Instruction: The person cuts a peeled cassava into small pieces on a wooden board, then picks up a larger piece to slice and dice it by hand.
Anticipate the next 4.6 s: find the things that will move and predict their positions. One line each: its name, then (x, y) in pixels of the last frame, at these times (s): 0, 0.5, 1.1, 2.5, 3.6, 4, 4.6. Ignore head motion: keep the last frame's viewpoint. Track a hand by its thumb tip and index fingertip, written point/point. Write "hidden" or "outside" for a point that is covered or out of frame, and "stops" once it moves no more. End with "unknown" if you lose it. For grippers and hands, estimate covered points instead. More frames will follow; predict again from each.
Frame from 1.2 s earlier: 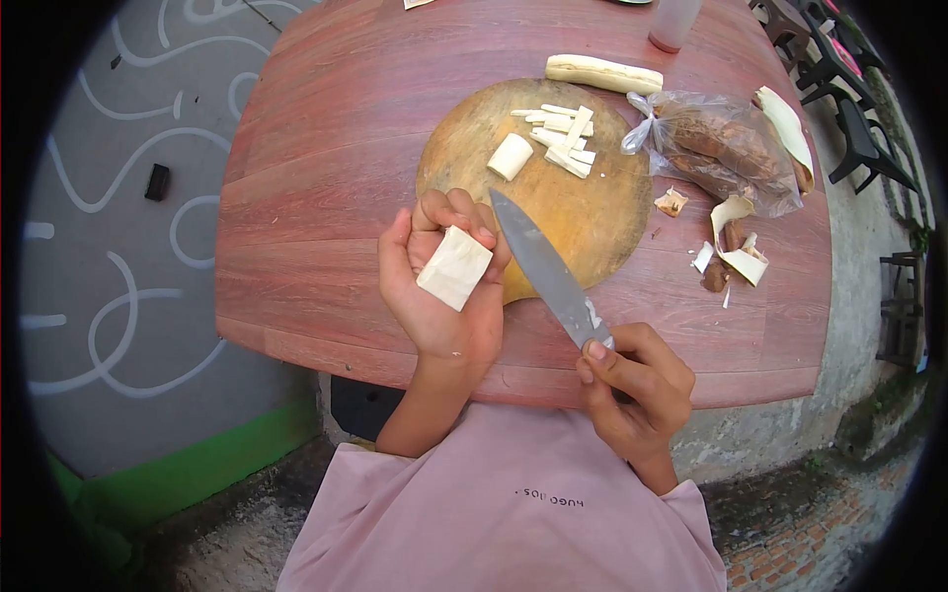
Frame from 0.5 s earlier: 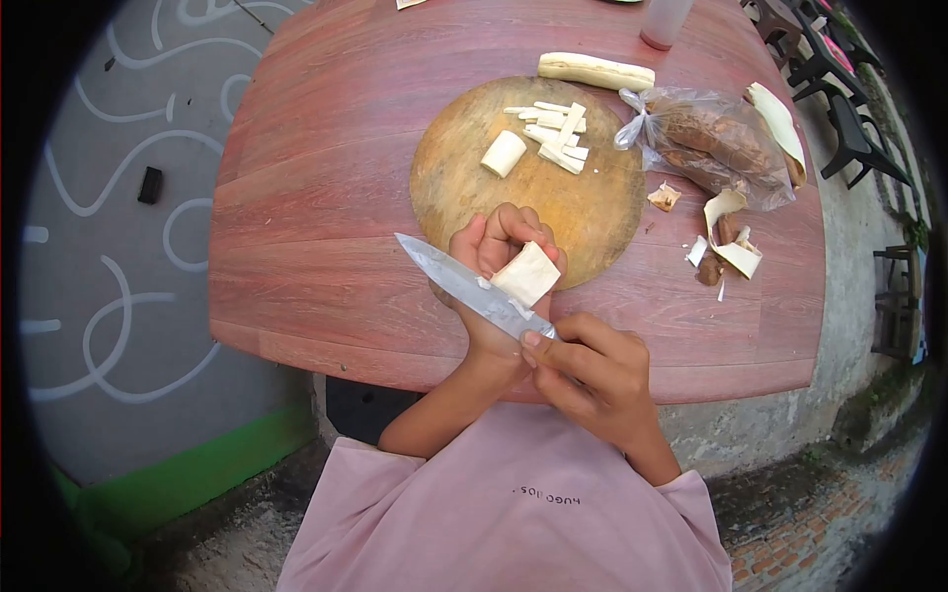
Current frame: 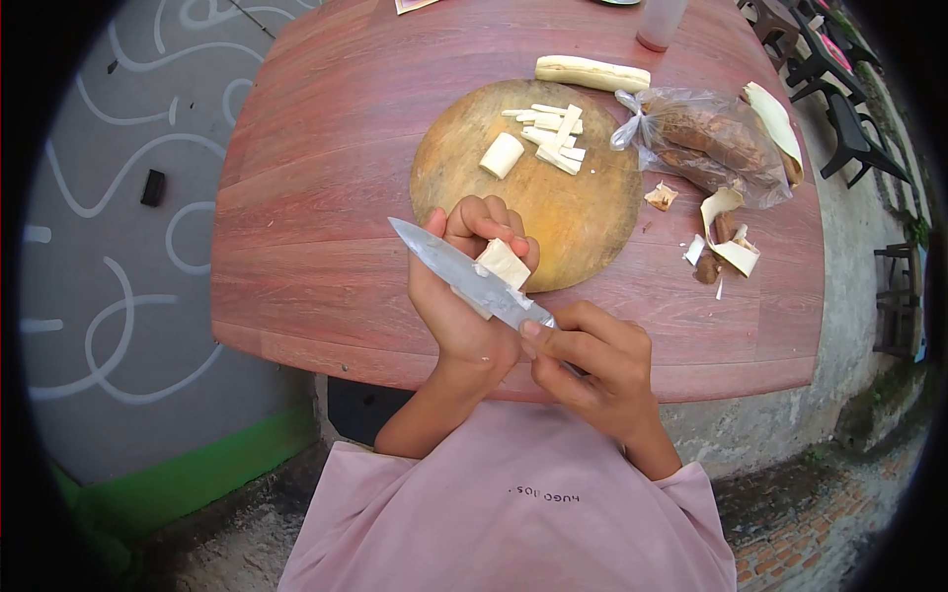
steel kitchen knife: (499, 299) (503, 311) (478, 319) (493, 312) (485, 284) (547, 307) (531, 338)
flat peeled cassava chunk: (499, 271) (493, 268) (468, 276) (486, 270) (491, 253) (459, 241) (440, 254)
left hand: (434, 208)/(483, 239) (440, 215)/(485, 242) (414, 221)/(464, 242) (422, 222)/(462, 244) (441, 212)/(478, 227) (420, 202)/(456, 207) (394, 208)/(433, 223)
right hand: (544, 349)/(533, 328) (528, 359)/(519, 333) (516, 364)/(505, 340) (526, 352)/(520, 329) (512, 332)/(507, 309) (572, 341)/(564, 295) (557, 353)/(540, 322)

